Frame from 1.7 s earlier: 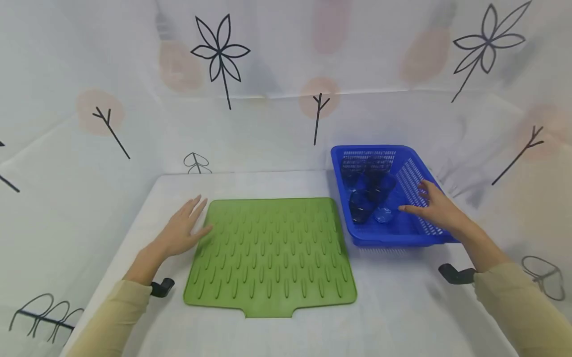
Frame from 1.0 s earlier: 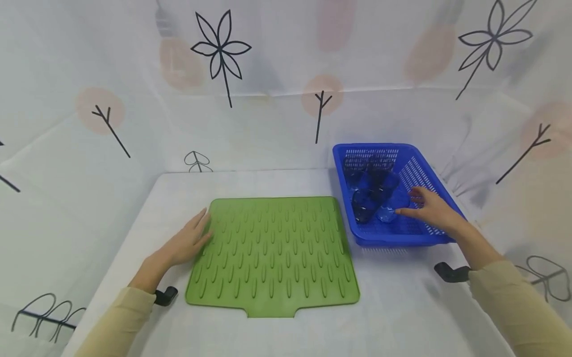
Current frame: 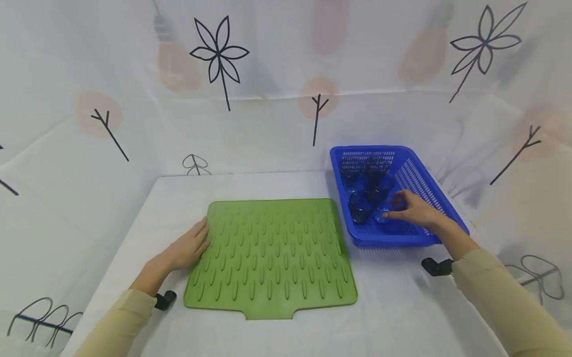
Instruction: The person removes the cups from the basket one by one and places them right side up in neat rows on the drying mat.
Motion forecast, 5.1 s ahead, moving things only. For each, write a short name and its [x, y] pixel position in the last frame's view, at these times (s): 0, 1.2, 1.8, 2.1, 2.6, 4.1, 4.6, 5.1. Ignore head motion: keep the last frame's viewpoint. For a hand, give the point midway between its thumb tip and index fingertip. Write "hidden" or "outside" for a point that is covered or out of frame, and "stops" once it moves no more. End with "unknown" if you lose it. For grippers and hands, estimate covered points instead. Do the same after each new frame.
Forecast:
light blue glass cup: [385, 207] [391, 202] [389, 188] [380, 189] [363, 187] [298, 194] [284, 198] [274, 201]
right hand: [398, 205] [405, 197] [401, 184] [392, 182] [372, 181] [304, 191] [291, 195] [280, 200]

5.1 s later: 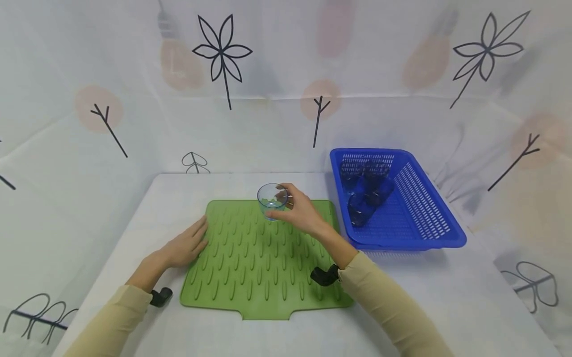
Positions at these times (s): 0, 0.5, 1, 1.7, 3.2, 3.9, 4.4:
light blue glass cup: [273, 201] [263, 204] [254, 207] [241, 207] [232, 208] stops
right hand: [279, 200] [269, 204] [260, 207] [248, 206] [237, 205] [239, 204] [247, 204]

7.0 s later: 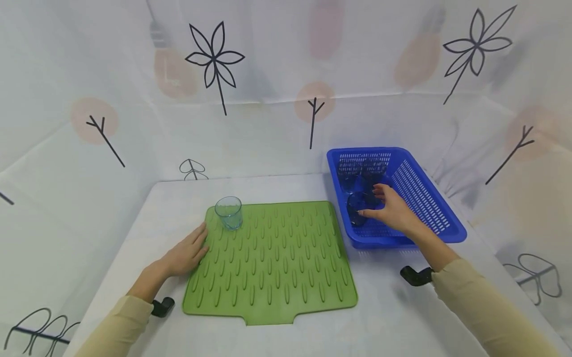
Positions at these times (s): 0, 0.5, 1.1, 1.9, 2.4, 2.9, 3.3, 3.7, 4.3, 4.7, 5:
smoky gray glass cup: [359, 208] [359, 208] [359, 209] [363, 205] [362, 201] [360, 197] [359, 193] [352, 189] [335, 189] [320, 191] [308, 194]
right hand: [376, 199] [372, 205] [371, 208] [375, 203] [375, 198] [372, 195] [371, 190] [365, 186] [345, 186] [330, 188] [317, 192]

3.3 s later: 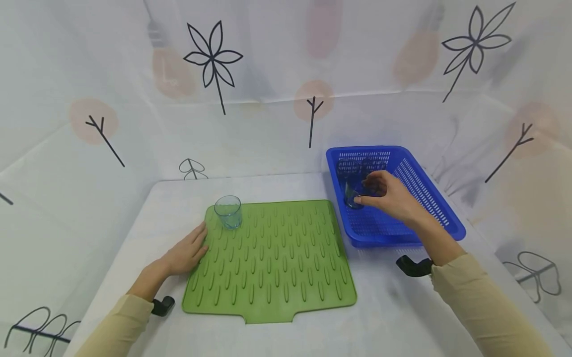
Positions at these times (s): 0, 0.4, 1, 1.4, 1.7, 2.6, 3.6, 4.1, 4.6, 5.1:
smoky gray glass cup: [357, 191] [350, 188] [333, 188] [318, 190] [306, 193] [279, 205] [268, 209] stops
right hand: [370, 189] [364, 184] [344, 184] [329, 187] [316, 191] [287, 202] [276, 206] [275, 205] [281, 202] [289, 201]

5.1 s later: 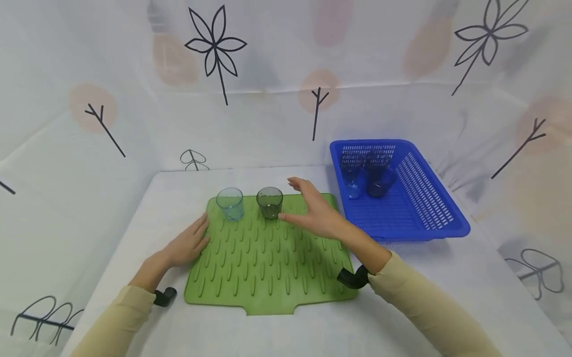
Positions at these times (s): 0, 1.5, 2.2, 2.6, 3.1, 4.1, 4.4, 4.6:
smoky gray glass cup: [381, 182] [381, 182] [380, 183] [379, 183] [385, 181] [386, 176] [381, 172] [380, 170]
right hand: [292, 196] [402, 171] [394, 181] [393, 182] [397, 179] [398, 172] [395, 170] [393, 168]

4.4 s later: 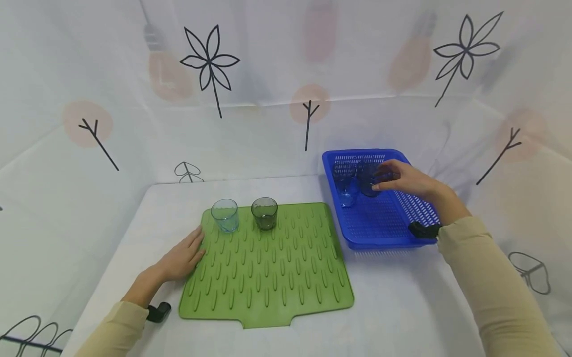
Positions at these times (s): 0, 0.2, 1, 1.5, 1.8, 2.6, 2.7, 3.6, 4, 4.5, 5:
smoky gray glass cup: [371, 179] [370, 178] [352, 178] [334, 185] [325, 190] [304, 200] [304, 201] [304, 210] stops
right hand: [385, 177] [383, 175] [364, 175] [343, 183] [333, 188] [312, 198] [312, 199] [312, 208] [312, 208] [312, 204] [330, 187]

